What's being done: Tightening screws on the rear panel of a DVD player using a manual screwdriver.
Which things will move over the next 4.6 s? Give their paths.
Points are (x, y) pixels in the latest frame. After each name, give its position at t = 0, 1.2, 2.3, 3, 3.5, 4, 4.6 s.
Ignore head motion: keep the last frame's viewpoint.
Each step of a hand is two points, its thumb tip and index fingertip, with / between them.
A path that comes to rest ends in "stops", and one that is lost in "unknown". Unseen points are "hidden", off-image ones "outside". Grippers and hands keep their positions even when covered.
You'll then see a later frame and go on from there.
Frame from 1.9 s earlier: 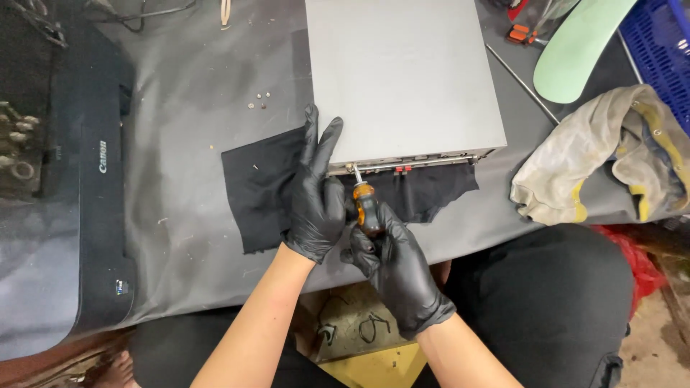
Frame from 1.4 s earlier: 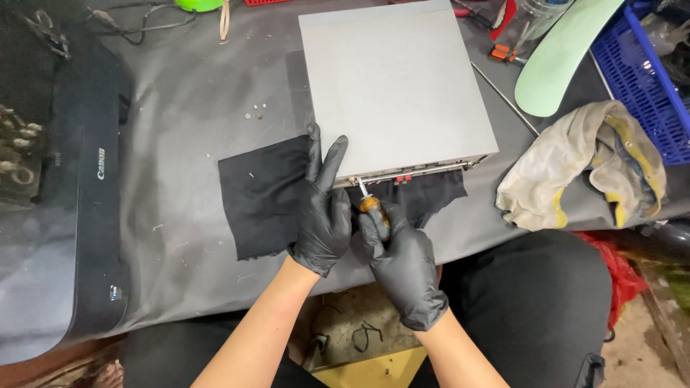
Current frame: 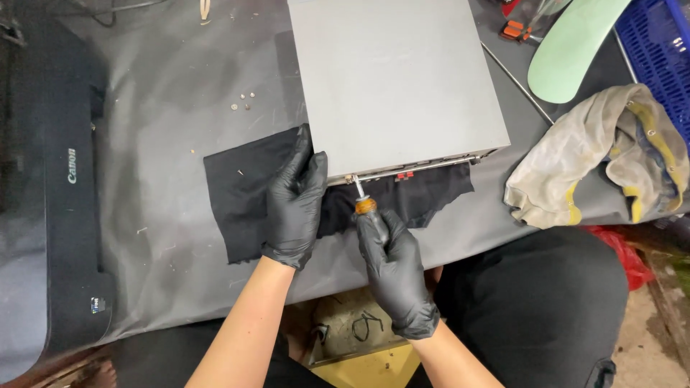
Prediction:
right hand: (364, 221)/(376, 246) (374, 219)/(378, 208) (382, 209)/(383, 203) (369, 222)/(381, 244) (370, 205)/(352, 211) (367, 222)/(376, 247) (372, 206)/(355, 230)

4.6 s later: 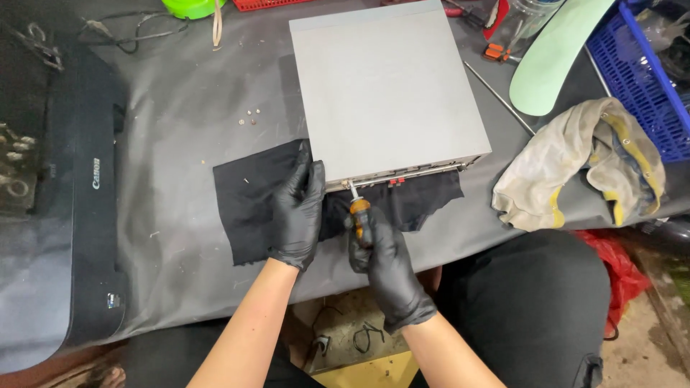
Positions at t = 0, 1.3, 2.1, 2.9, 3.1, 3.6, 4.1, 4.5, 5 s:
left hand: (324, 161)/(308, 142) (325, 157)/(311, 142) (319, 169)/(310, 145) (326, 161)/(316, 147) (322, 160)/(316, 146) (325, 157)/(316, 144) (322, 162)/(314, 147) (321, 162)/(312, 149) (355, 209)/(356, 201)
right hand: (365, 207)/(350, 230) (369, 203)/(360, 236) (369, 219)/(372, 239) (354, 216)/(354, 219) (369, 208)/(359, 230) (367, 207)/(365, 241) (354, 211)/(350, 224) (375, 200)/(358, 222) (362, 205)/(358, 215)

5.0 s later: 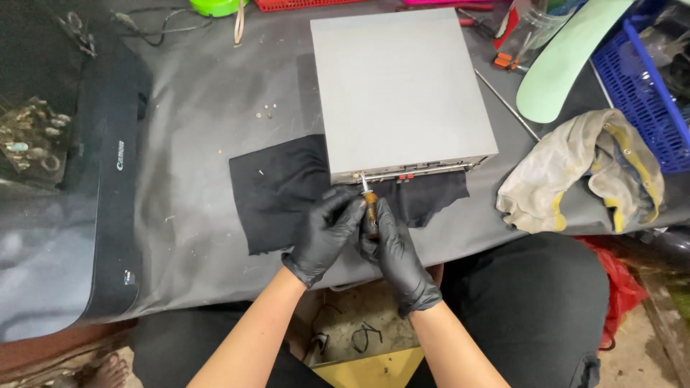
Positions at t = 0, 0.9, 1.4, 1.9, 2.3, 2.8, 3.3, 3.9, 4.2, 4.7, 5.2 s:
left hand: (365, 202)/(367, 194) (318, 176)/(321, 188) (348, 180)/(359, 157) (341, 183)/(358, 159) (344, 197)/(359, 158) (346, 194)/(360, 159) (343, 201)/(358, 159) (344, 204)/(358, 160) stops
right hand: (372, 198)/(367, 208) (349, 224)/(365, 215) (364, 211)/(364, 207) (365, 214)/(362, 228) (367, 217)/(361, 223) (375, 201)/(369, 228) (361, 207)/(370, 217) (369, 202)/(364, 229) (356, 221)/(363, 219) (363, 218)/(376, 211) (365, 206)/(361, 228)

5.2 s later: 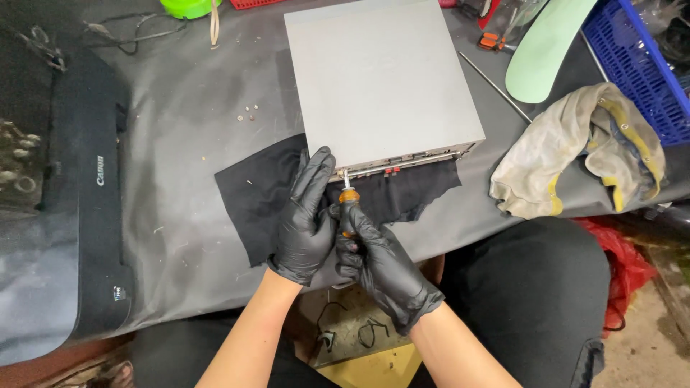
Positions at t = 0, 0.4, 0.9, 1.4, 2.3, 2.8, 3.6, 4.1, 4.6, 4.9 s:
stubby orange-handled screwdriver: (349, 200) (354, 203) (353, 201) (353, 203) (355, 201) (426, 183) (447, 176) (374, 233) stops
small silver screw: (249, 182) (249, 182) (249, 182) (249, 182) (249, 182) hidden hidden hidden (323, 218) (325, 215)
left hand: (325, 209)/(335, 159) (326, 211)/(335, 162) (327, 213)/(334, 160) (325, 213)/(335, 160) (329, 218)/(335, 160) (244, 187)/(246, 179) (291, 186)/(293, 182) (319, 212)/(325, 207) stops
right hand: (347, 206)/(344, 229) (340, 218)/(354, 211) (350, 204)/(347, 225) (348, 210)/(349, 225) (353, 205)/(350, 220) (422, 196)/(409, 195) (444, 196)/(437, 178) (378, 245)/(384, 224) (375, 246)/(377, 221) (376, 243)/(382, 224)

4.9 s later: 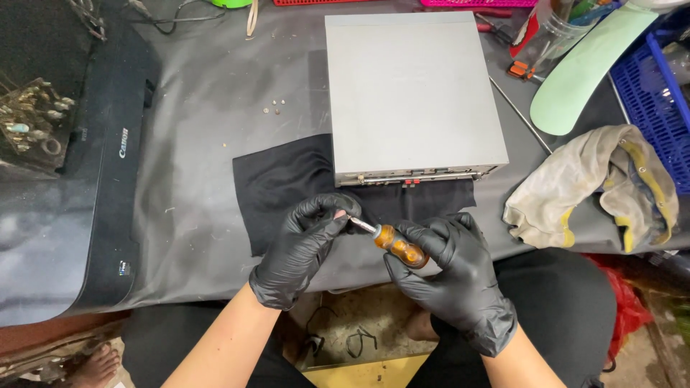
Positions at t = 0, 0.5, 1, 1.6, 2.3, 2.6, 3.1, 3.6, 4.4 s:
stubby orange-handled screwdriver: (388, 238) (390, 238) (386, 238) (383, 236) (375, 237) stops
left hand: (344, 214)/(349, 211) (342, 211)/(347, 207) (344, 213)/(349, 209) (343, 214)/(349, 213) (349, 224)/(353, 222) (352, 227)/(356, 223) (351, 227)/(359, 224) (348, 225)/(356, 219) (350, 226)/(358, 218)
right hand: (392, 250)/(402, 232) (391, 248)/(399, 224) (389, 249)/(396, 226) (385, 250)/(392, 221) (370, 256)/(381, 226) (365, 258)/(371, 227) (363, 258)/(366, 230) stops

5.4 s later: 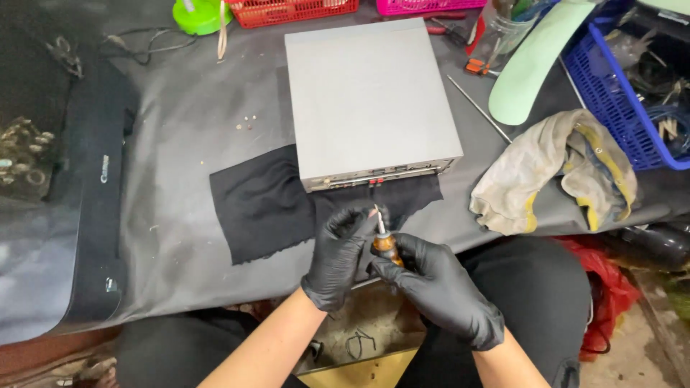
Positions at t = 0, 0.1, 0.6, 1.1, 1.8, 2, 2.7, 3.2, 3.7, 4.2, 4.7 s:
stubby orange-handled screwdriver: (386, 242) (414, 237) (447, 196) (444, 193) (447, 190) (450, 190) (450, 189) (455, 190) (449, 191) stops
small silver screw: (376, 207) (407, 201) (439, 168) stops
left hand: (376, 216)/(377, 209) (406, 209)/(408, 205) (443, 171)/(444, 172) (437, 168)/(439, 169) (438, 164)/(443, 170) (436, 165)/(442, 170) (439, 169)/(448, 176) (356, 214)/(357, 202) (313, 190)/(310, 162) stops
right hand: (377, 261)/(366, 252) (407, 255)/(397, 246) (437, 209)/(443, 200) (430, 203)/(438, 197) (436, 196)/(445, 192) (442, 195)/(450, 191) (445, 200)/(452, 191) (442, 200)/(456, 189) (453, 189)/(448, 190) (453, 200)/(455, 192) (450, 203)/(445, 203)

